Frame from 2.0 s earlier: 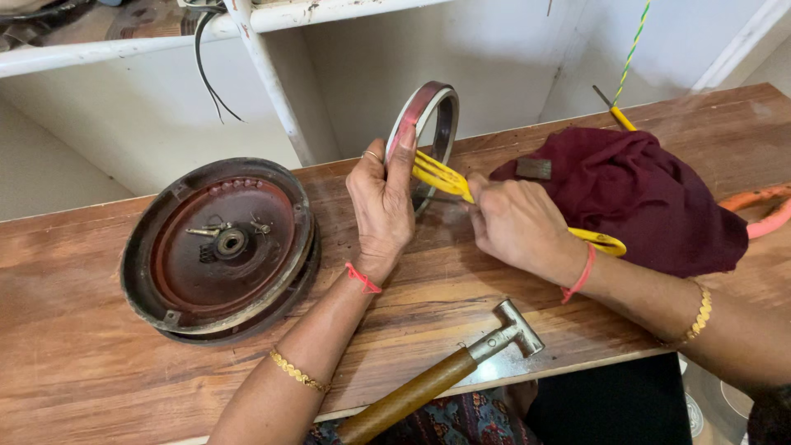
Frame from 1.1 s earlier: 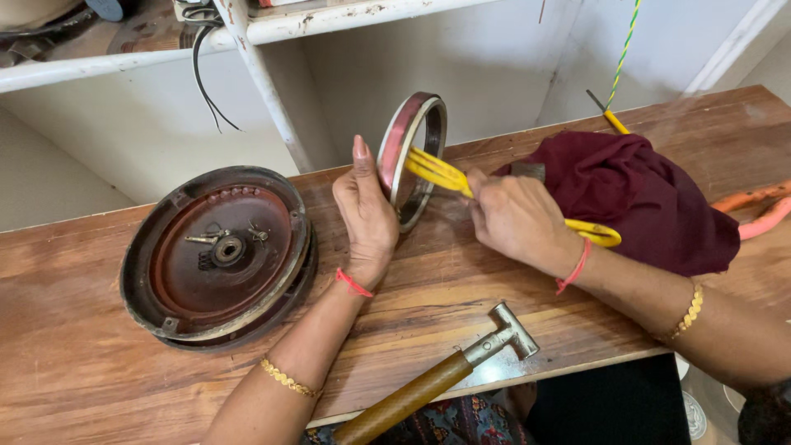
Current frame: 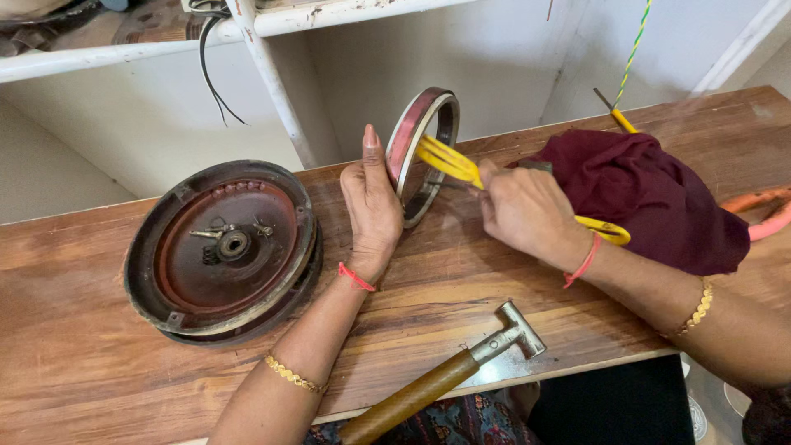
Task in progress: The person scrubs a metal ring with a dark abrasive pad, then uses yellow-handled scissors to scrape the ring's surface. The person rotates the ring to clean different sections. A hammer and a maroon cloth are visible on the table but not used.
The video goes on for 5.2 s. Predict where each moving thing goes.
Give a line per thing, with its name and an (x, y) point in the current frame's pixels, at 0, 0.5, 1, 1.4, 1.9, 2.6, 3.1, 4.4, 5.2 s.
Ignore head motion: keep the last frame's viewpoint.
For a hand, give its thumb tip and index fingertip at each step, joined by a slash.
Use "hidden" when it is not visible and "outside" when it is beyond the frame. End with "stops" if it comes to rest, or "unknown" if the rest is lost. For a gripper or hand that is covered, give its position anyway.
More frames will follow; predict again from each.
metal ring with reddish band: (421, 157) (418, 157) (435, 172) (413, 159) (386, 155) (418, 160) stops
yellow-handled scissors: (514, 198) (544, 185) (545, 181) (557, 165) (545, 174) (539, 189) (544, 195) (525, 195) (519, 219)
left hand: (367, 135)/(382, 190) (389, 153)/(399, 173) (448, 160)/(457, 118) (413, 142)/(403, 88) (390, 117)/(362, 89) (408, 138)/(389, 109) (393, 135)/(377, 109) (409, 139)/(394, 111) (401, 140)/(388, 109)
right hand: (480, 196)/(493, 186) (505, 177)/(510, 186) (508, 170)/(512, 178) (522, 142)/(519, 148) (508, 163)/(509, 153) (500, 189)/(502, 176) (501, 192)/(521, 182) (490, 192)/(508, 184) (477, 219)/(492, 210)

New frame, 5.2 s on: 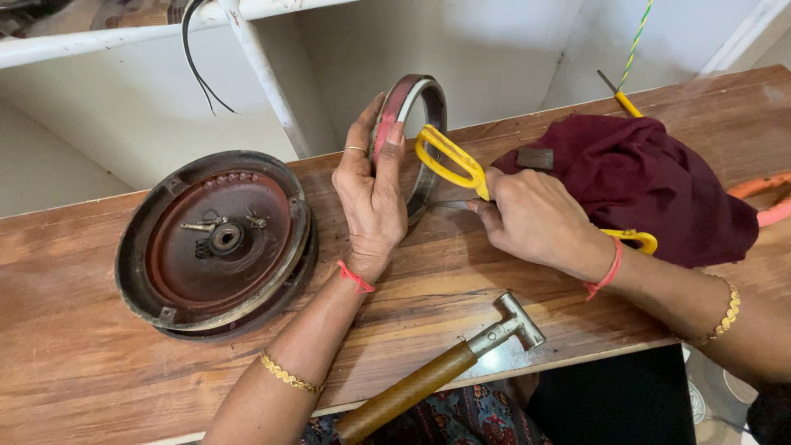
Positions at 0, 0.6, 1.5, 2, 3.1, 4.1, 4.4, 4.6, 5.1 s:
yellow-handled scissors: (519, 208) (543, 171) (528, 178) (521, 191) (524, 184) (514, 179) (519, 173) (514, 182) (517, 187)
left hand: (395, 127)/(381, 94) (399, 133)/(381, 100) (407, 131)/(391, 101) (404, 143)/(387, 106) (371, 109)/(371, 150) (387, 112)/(394, 144) (380, 108)/(392, 145) (370, 107)/(379, 148) (365, 116)/(373, 155)
right hand: (476, 208)/(491, 198) (497, 163)/(518, 160) (488, 173)/(507, 166) (483, 191)/(501, 183) (485, 181)/(505, 174) (477, 175)/(495, 167) (481, 167)/(501, 159) (474, 172)/(494, 166) (478, 182)/(496, 172)

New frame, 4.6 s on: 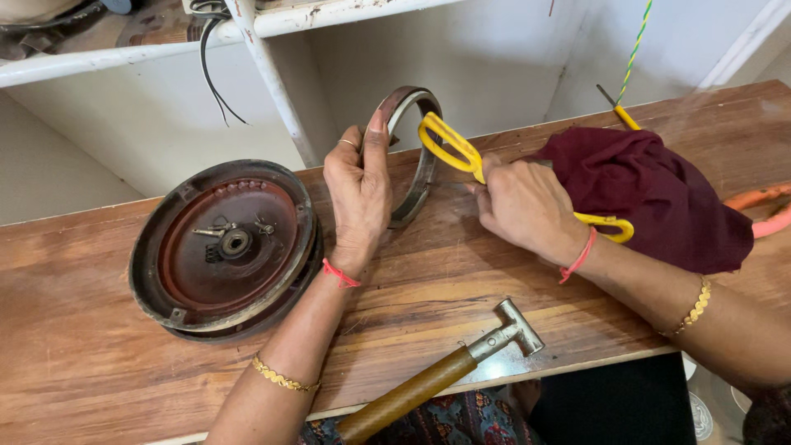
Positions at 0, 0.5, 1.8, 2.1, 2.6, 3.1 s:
left hand: (376, 118)/(383, 157) (370, 127)/(378, 164) (379, 144)/(379, 178) (403, 136)/(382, 171) (360, 140)/(390, 158) (352, 136)/(389, 147)
right hand: (475, 181)/(495, 175) (479, 191)/(497, 182) (471, 204)/(489, 193) (472, 205)/(489, 195) (477, 199)/(494, 190) (475, 208)/(490, 197)

